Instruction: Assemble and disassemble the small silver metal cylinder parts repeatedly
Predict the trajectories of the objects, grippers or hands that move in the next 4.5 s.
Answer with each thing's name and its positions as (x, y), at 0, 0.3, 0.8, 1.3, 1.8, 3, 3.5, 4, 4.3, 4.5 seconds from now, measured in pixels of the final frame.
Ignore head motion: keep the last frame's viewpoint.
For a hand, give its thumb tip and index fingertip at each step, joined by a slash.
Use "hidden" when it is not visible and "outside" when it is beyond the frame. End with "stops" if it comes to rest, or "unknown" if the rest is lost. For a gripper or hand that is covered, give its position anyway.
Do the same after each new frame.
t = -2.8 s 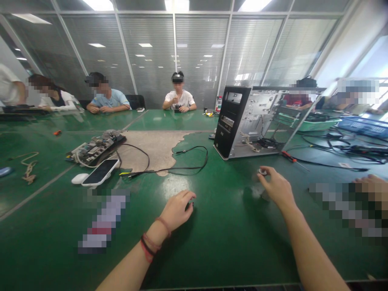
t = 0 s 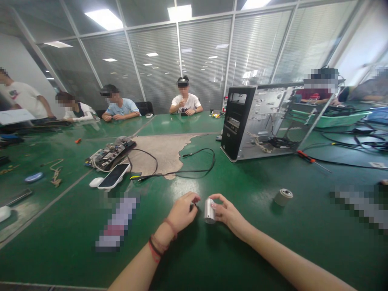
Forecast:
silver metal cylinder: (210, 211) (209, 211) (211, 208) (213, 204) (218, 201) (208, 207) (206, 209) stops
left hand: (193, 207)/(200, 204) (193, 206)/(201, 201) (194, 206)/(201, 201) (195, 206)/(201, 201) (194, 206)/(201, 202) (206, 218)/(209, 208) (206, 219)/(208, 207) (204, 217)/(210, 205) (205, 217)/(209, 208) (204, 217)/(208, 208)
right hand: (211, 205)/(210, 200) (211, 204)/(208, 203) (213, 201)/(208, 203) (216, 198)/(211, 200) (218, 194)/(214, 199) (210, 216)/(206, 201) (208, 218)/(207, 197) (208, 219)/(207, 198) (211, 214)/(208, 205) (212, 213)/(208, 209)

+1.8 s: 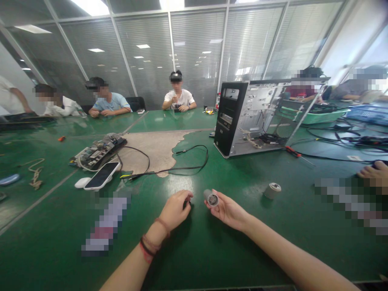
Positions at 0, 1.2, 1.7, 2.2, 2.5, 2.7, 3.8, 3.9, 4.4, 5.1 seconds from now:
silver metal cylinder: (212, 198) (201, 205) stops
tiny metal screw: hidden hidden hidden hidden hidden hidden hidden hidden (204, 197) (209, 207)
left hand: (188, 203)/(194, 199) (199, 215)/(202, 205) (199, 216)/(201, 204) (197, 214)/(203, 202) (198, 214)/(202, 206) (197, 214)/(202, 206) (199, 214)/(202, 202) stops
right hand: (212, 191)/(207, 196) (203, 213)/(199, 199) (202, 216)/(200, 194) (201, 217)/(200, 195) (204, 211)/(201, 202) (205, 210)/(201, 207) (203, 203)/(202, 204) (203, 203)/(201, 204) (206, 199)/(205, 199) (211, 206)/(208, 203)

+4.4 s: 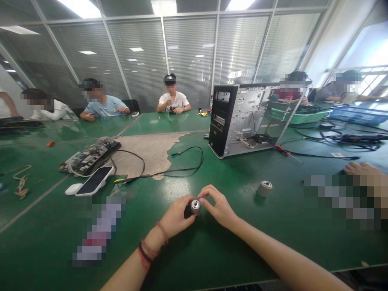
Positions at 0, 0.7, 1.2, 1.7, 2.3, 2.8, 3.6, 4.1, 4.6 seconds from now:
silver metal cylinder: (195, 207) (196, 207) (196, 206) (200, 201) (255, 173) (256, 176) stops
tiny metal screw: (199, 198) (204, 207) hidden hidden (205, 207) (205, 207) (208, 200) (258, 168) (256, 171)
right hand: (202, 200)/(200, 200) (206, 206)/(204, 204) (198, 212)/(196, 200) (200, 207)/(199, 196) (253, 172)/(256, 168) (254, 173)/(257, 168) (212, 199)/(209, 200) (260, 171)/(258, 170) (260, 172)/(257, 171)

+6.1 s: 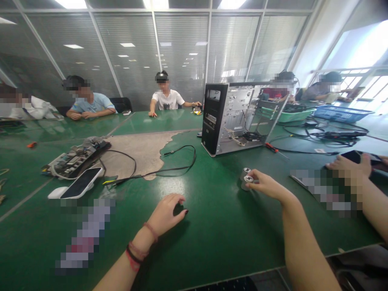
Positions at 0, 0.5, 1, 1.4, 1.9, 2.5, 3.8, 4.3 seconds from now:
silver metal cylinder: (247, 182) (216, 187) (196, 202) (193, 204) (194, 202) (196, 201) (195, 204) (189, 210)
right hand: (248, 186)/(248, 180) (219, 190)/(216, 177) (198, 202)/(199, 192) (196, 197)/(196, 193) (197, 193)/(194, 196) (197, 192)/(191, 199) (197, 195)/(194, 195) (191, 214)/(189, 202)

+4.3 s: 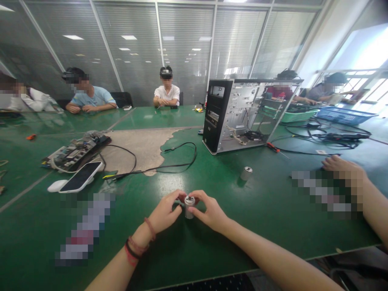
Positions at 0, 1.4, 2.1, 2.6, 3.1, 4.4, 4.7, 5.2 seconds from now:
silver metal cylinder: (190, 206) (188, 204) (188, 203) (184, 201) stops
left hand: (180, 207)/(189, 200) (184, 210)/(190, 194) (185, 211)/(191, 194) (182, 210)/(186, 186) (183, 211)/(187, 188) (185, 212)/(189, 195) (185, 213)/(189, 196) (174, 210)/(188, 194)
right hand: (191, 211)/(189, 199) (190, 211)/(187, 199) (191, 210)/(188, 200) (189, 206)/(185, 193) (187, 200)/(184, 199) (197, 204)/(195, 205) (196, 202)/(194, 202) (188, 213)/(185, 198)

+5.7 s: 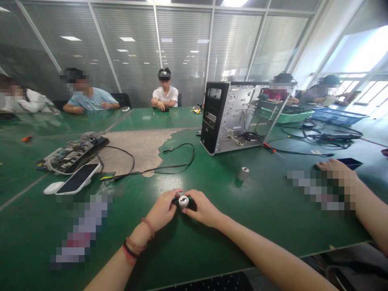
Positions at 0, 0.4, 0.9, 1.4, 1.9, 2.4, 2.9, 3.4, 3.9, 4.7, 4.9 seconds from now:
silver metal cylinder: (183, 202) (187, 200) (236, 177) (253, 191) stops
tiny metal screw: hidden hidden (194, 204) (194, 204) (194, 204) (194, 204) (194, 206) (207, 195) (259, 178) (253, 184) (253, 185)
right hand: (184, 212)/(182, 199) (187, 209)/(186, 196) (234, 183)/(235, 175) (250, 193)/(254, 187) (250, 191)/(258, 181) (198, 213)/(195, 201) (198, 207)/(194, 209) (210, 195)/(208, 196) (262, 181)/(259, 179) (256, 187)/(253, 185) (255, 186)/(253, 186)

